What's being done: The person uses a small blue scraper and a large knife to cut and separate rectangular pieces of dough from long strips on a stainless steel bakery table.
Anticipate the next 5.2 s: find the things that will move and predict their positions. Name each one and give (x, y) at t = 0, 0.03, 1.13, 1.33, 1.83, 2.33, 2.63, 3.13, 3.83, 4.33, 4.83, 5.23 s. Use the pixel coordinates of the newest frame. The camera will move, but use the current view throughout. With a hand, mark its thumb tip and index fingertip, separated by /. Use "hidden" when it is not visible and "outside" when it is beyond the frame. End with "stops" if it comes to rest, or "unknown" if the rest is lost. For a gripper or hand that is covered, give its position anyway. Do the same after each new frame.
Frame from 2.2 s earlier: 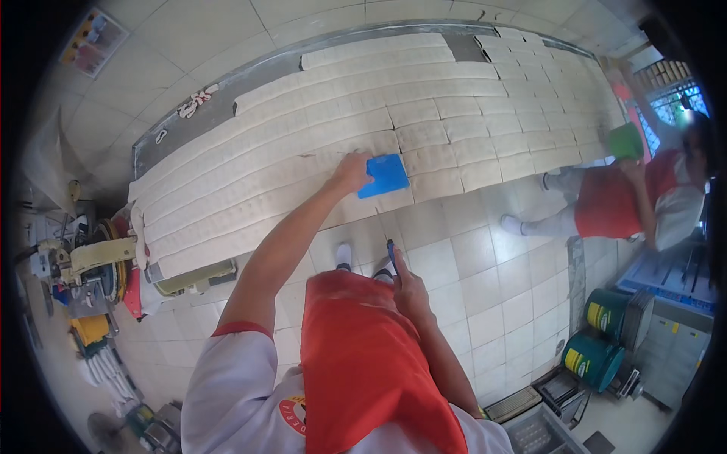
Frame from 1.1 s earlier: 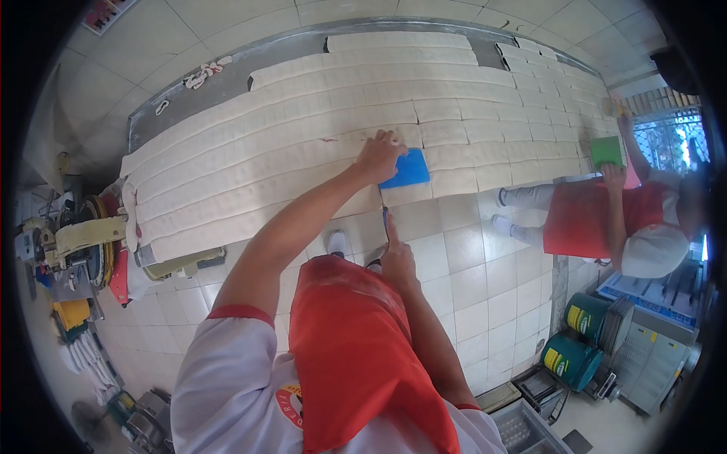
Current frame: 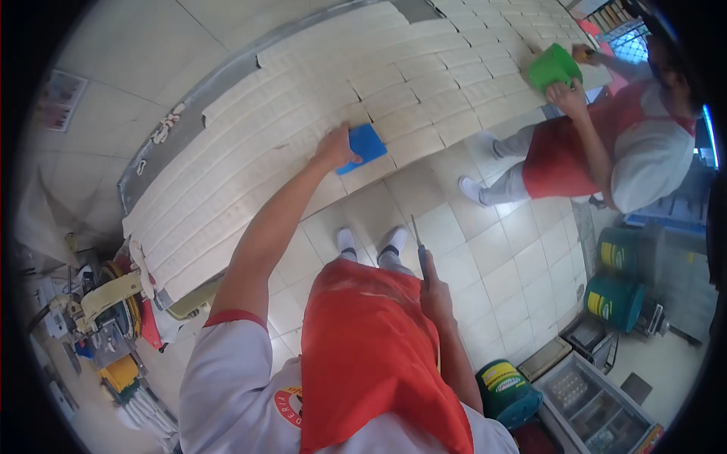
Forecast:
small blue scraper: (362, 148) (361, 145) (325, 118) stops
blue-handled knife: (420, 247) (421, 244) (465, 223) (469, 215) (477, 208) (484, 185) (490, 203) (490, 204) (476, 212) (463, 218) (463, 212) (477, 200)
rectangular dough piece: (369, 175) (369, 175) (369, 177) (378, 167) (413, 178) (425, 82) (463, 71) (471, 128) (364, 173) (368, 145) (383, 149) (369, 162)
left hand: (356, 157)/(350, 130) (356, 156)/(351, 131) (371, 177)/(357, 157) (372, 181)/(361, 165) (394, 170)/(408, 165) (412, 85)/(418, 81) (450, 73)/(456, 72) (461, 125)/(460, 121) (352, 161)/(351, 153) (370, 140)/(374, 133) (387, 147)/(391, 142) (373, 158)/(374, 149)
right hand: (424, 286)/(431, 255) (424, 283)/(431, 251) (467, 255)/(474, 225) (471, 249)/(479, 219) (476, 241)/(487, 210) (487, 219)/(496, 191) (493, 223)/(497, 206) (498, 230)/(495, 213) (486, 238)/(486, 217) (465, 247)/(469, 225) (465, 238)/(472, 217) (484, 227)/(487, 205)

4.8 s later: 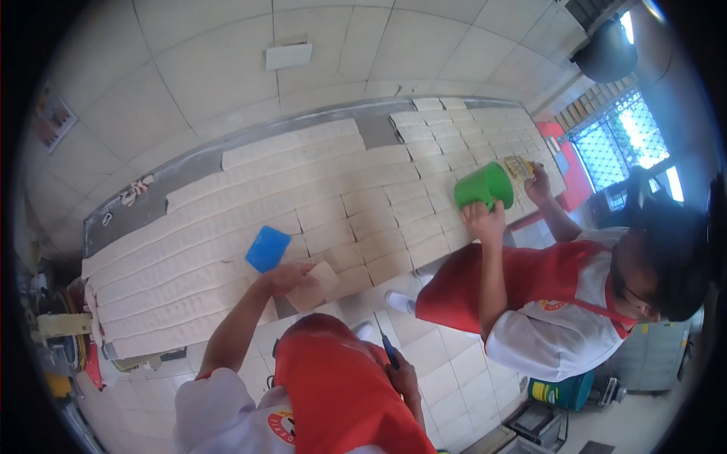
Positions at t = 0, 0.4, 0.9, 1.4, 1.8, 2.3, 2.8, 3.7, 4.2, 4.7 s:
blue-handled knife: (385, 340) (401, 328) (408, 329) (400, 337) (414, 329) (443, 332) (471, 305) (486, 293) (485, 300) (460, 318)
rectangular dough piece: (314, 286) (301, 293) (289, 297) (309, 291) (344, 214) (379, 123) (421, 123) (389, 108) (399, 104) (399, 104)
left hand: (317, 284)/(324, 276) (306, 289)/(309, 278) (299, 296)/(295, 280) (316, 283)/(321, 274) (353, 201)/(355, 201) (380, 122)/(377, 118) (425, 119)/(426, 119) (382, 113)/(380, 110) (363, 117)/(357, 105) (283, 258)/(255, 232)
right hand: (385, 363)/(393, 345) (406, 351)/(411, 332) (414, 354)/(418, 335) (402, 358)/(407, 340) (419, 352)/(426, 335) (442, 355)/(449, 341) (472, 328)/(475, 319) (489, 308)/(487, 305) (483, 316)/(482, 312) (459, 337)/(461, 331)

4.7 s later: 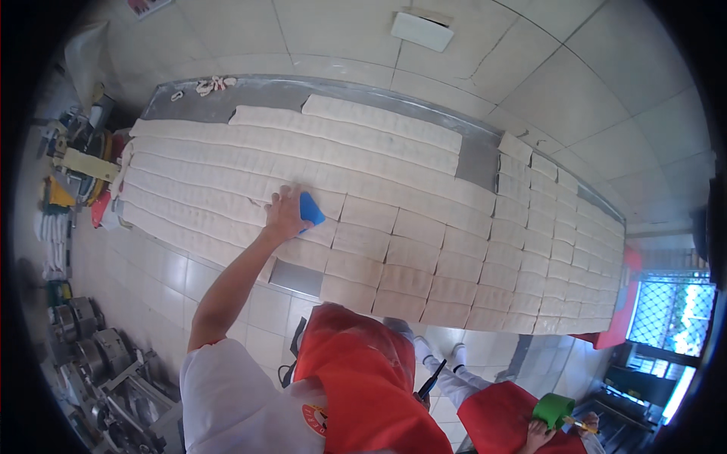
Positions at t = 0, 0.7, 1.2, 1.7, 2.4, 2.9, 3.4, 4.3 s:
small blue scraper: (309, 211) (254, 260) (316, 214) (360, 202) stops
blue-handled knife: (433, 380) (414, 361) (436, 286) (511, 246) (499, 298) (463, 293) (499, 244) (510, 165)
rectangular dough piece: (466, 244) (466, 244) (466, 244) (466, 244) (466, 244) (473, 241) (480, 238) (479, 170)
left hand: (313, 227)/(303, 187) (252, 241)/(260, 231) (322, 212)/(328, 199) (450, 210)/(455, 204) (470, 251)/(475, 251) (447, 244)/(452, 243) (472, 247)/(485, 235) (462, 171)/(461, 161)
right hand: (418, 395)/(424, 391) (394, 376)/(407, 369) (410, 301)/(432, 293) (485, 267)/(514, 255) (475, 318)/(501, 305) (450, 309)/(463, 303) (473, 250)/(481, 249) (488, 177)/(494, 174)

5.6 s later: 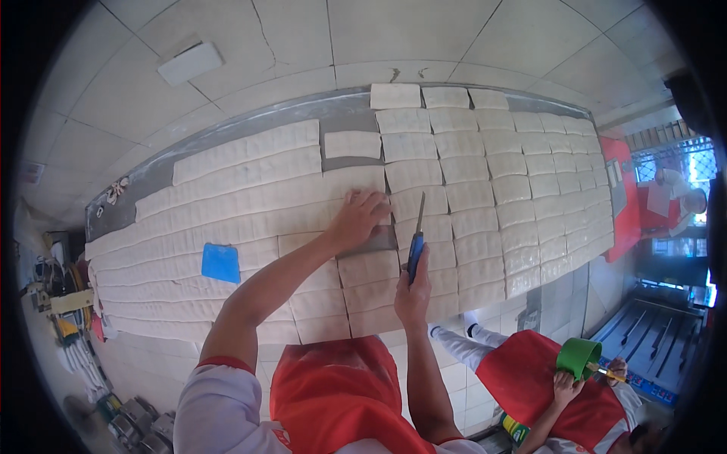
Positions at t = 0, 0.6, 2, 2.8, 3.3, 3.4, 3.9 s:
blue-handled knife: (418, 235) (369, 211) (364, 204) (375, 185) (374, 183) (371, 186) (374, 212)
left hand: (385, 231)/(391, 210) (350, 185)/(350, 171) (352, 207)/(366, 209) (358, 165)/(376, 153) (362, 178)/(374, 179) (360, 178)/(373, 180) (363, 205)/(373, 206)
right hand: (406, 273)/(427, 244) (372, 249)/(380, 215) (365, 254)/(371, 213) (379, 230)/(381, 191) (375, 228)/(379, 192) (375, 231)/(379, 196) (373, 257)/(378, 220)

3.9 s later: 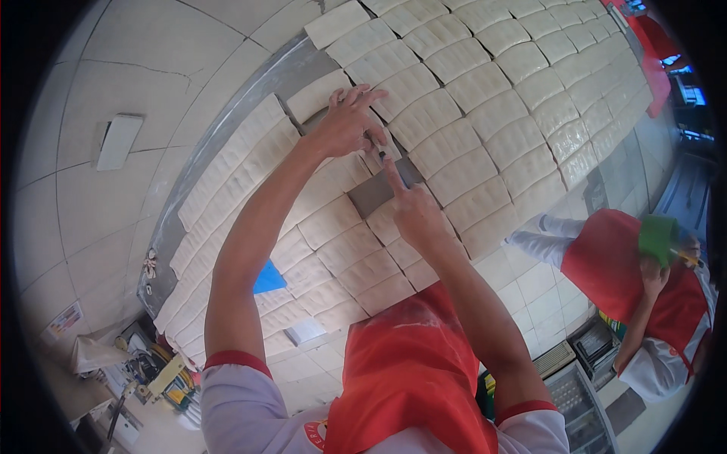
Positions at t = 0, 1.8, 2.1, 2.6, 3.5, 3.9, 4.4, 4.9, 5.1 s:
blue-handled knife: (381, 151) (350, 163) (355, 163) (333, 163) (351, 176) (360, 193) (386, 240) (432, 269) (447, 276)
left hand: (366, 149)/(377, 145) (328, 145)/(338, 140) (350, 171)/(359, 166) (294, 117)/(298, 97) (336, 172)/(350, 169) (344, 187)/(355, 183) (347, 187)/(356, 178) (368, 212)/(362, 199) (339, 196)/(341, 181)
right hand: (403, 199)/(389, 158) (378, 209)/(358, 165) (382, 214)/(365, 168) (362, 216)/(345, 167) (374, 216)/(355, 175) (386, 237)/(367, 193) (413, 292)/(397, 247) (448, 314)/(445, 274) (459, 317)/(460, 282)

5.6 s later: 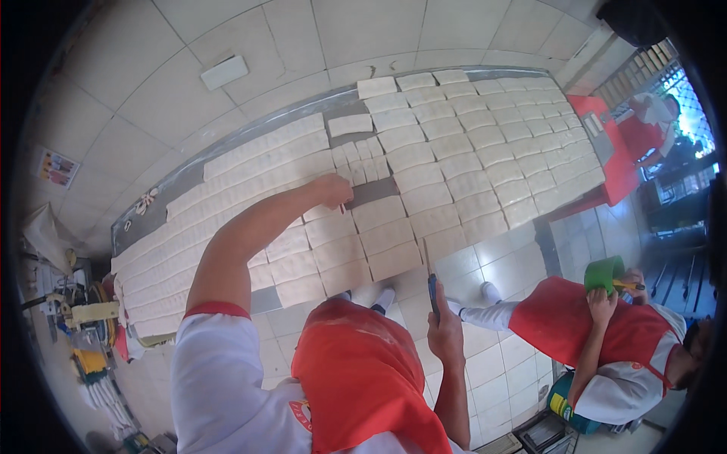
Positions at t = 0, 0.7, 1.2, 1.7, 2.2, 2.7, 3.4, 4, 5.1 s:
small blue scraper: (252, 226) (252, 226) (252, 226) (252, 226) (252, 226) (252, 226) (250, 234) (228, 256) (233, 249)
blue-handled knife: (432, 277) (447, 273) (416, 264) (446, 267) (428, 267) (413, 273) (352, 252) (343, 270) (317, 126)
rectangular dough piece: (326, 208) (384, 189) (379, 189) (395, 182) (382, 190) (372, 192) stops
left hand: (333, 202)/(338, 201) (383, 186)/(396, 174) (378, 186)/(379, 175) (381, 187)/(381, 170) (384, 201)/(378, 183) (349, 209)/(339, 192) (264, 244)/(245, 223) (245, 243)/(240, 226) (301, 120)/(304, 107)
right hand: (432, 316)/(439, 281) (436, 313)/(448, 279) (414, 299)/(424, 266) (434, 305)/(446, 270) (429, 308)/(435, 272) (424, 310)/(426, 275) (361, 292)/(360, 255) (343, 309)/(355, 274) (326, 155)/(323, 129)

